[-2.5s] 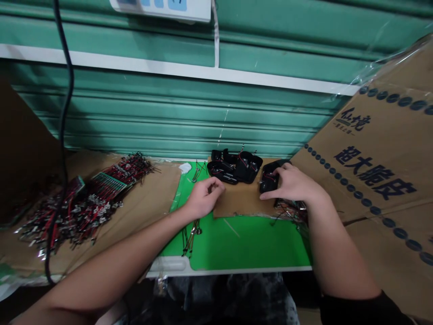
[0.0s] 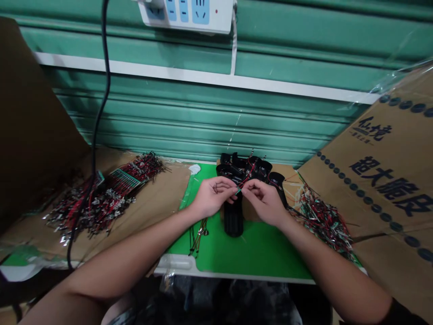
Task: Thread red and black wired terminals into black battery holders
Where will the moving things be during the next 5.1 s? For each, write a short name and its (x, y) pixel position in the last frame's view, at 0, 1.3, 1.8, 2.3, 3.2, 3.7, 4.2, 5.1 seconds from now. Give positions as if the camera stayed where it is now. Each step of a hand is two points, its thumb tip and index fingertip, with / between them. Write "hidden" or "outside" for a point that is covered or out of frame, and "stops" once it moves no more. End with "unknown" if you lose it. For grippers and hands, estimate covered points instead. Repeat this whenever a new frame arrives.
red and black wired terminal: (238, 190) (241, 193) (242, 194) (243, 195) (247, 196) (244, 195) (241, 196) (238, 195)
red and black wired terminal: (237, 190) (240, 193) (240, 194) (239, 195) (218, 165) (214, 169) stops
left hand: (242, 191)/(236, 188) (243, 200)/(236, 199) (244, 203)/(234, 201) (243, 202)/(234, 203) (218, 171)/(215, 173) (221, 177)/(212, 184) (240, 188)/(235, 191) (236, 191)/(242, 193)
right hand: (241, 190)/(242, 193) (242, 193)/(241, 199) (240, 198)/(242, 200) (239, 199)/(241, 200) (245, 199)/(243, 200) (244, 199)/(246, 203) (242, 200)/(245, 202) (238, 201)/(242, 206)

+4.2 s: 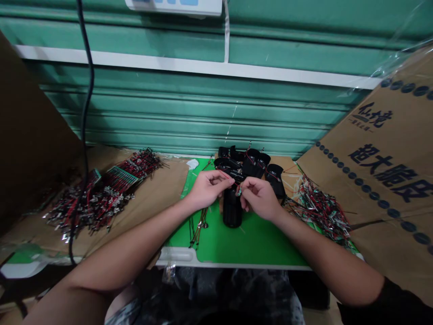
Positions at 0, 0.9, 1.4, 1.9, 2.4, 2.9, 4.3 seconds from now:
red and black wired terminal: (238, 189) (235, 187) (236, 187) (237, 185) (239, 186) (239, 189) (248, 172)
left hand: (237, 180)/(232, 184) (233, 184)/(240, 185) (230, 190)/(244, 181) (236, 190)/(236, 190) (234, 173)/(229, 186) (240, 182)/(236, 189) (235, 192)/(224, 183)
right hand: (239, 193)/(243, 195) (236, 194)/(239, 198) (237, 191)/(241, 197) (241, 187)/(244, 192) (238, 188)/(244, 193) (237, 191)/(243, 194) (247, 176)/(240, 172)

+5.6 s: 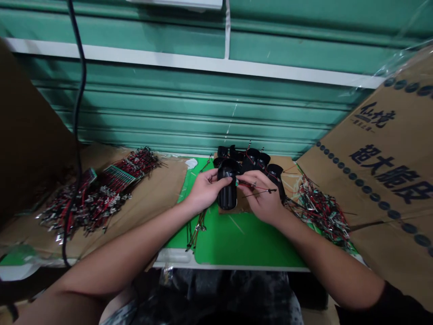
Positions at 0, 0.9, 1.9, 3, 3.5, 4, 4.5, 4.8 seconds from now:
black battery holder: (227, 188) (228, 192) (228, 192) (232, 195) (226, 187) (223, 186) (229, 193) (233, 202)
red and black wired terminal: (248, 185) (244, 187) (238, 186) (237, 193) (232, 179) (234, 194) (242, 180) (242, 185)
left hand: (235, 179)/(230, 177) (238, 184)/(233, 177) (237, 185)/(232, 177) (241, 189)/(235, 180) (232, 179)/(225, 176) (225, 172)/(223, 175) (241, 196)/(232, 179) (243, 196)/(241, 185)
right hand: (243, 186)/(236, 179) (241, 187)/(234, 181) (239, 189)/(234, 182) (234, 190)/(239, 193) (241, 191)/(241, 179) (239, 200)/(233, 195) (249, 181)/(247, 177) (245, 183)/(242, 183)

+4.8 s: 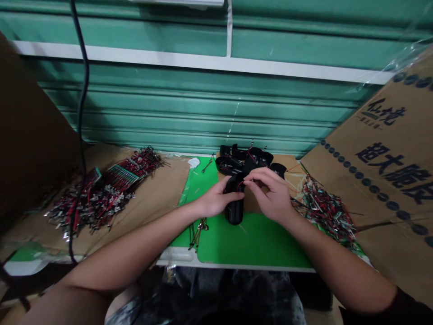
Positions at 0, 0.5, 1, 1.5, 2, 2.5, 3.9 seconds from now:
black battery holder: (235, 201) (235, 204) (235, 206) (233, 204) (230, 195) (233, 194) (278, 188)
red and black wired terminal: (244, 183) (243, 185) (243, 186) (244, 183) (235, 184) (237, 184) (278, 175)
left hand: (245, 195)/(243, 184) (246, 195)/(248, 184) (246, 193)/(249, 189) (243, 191)/(247, 188) (237, 181)/(233, 177) (238, 183)/(234, 175) (258, 201)/(247, 190)
right hand: (247, 181)/(244, 181) (247, 182)/(245, 184) (245, 182)/(243, 183) (244, 183)/(244, 180) (237, 192)/(236, 179) (231, 221)/(233, 176) (277, 208)/(272, 174)

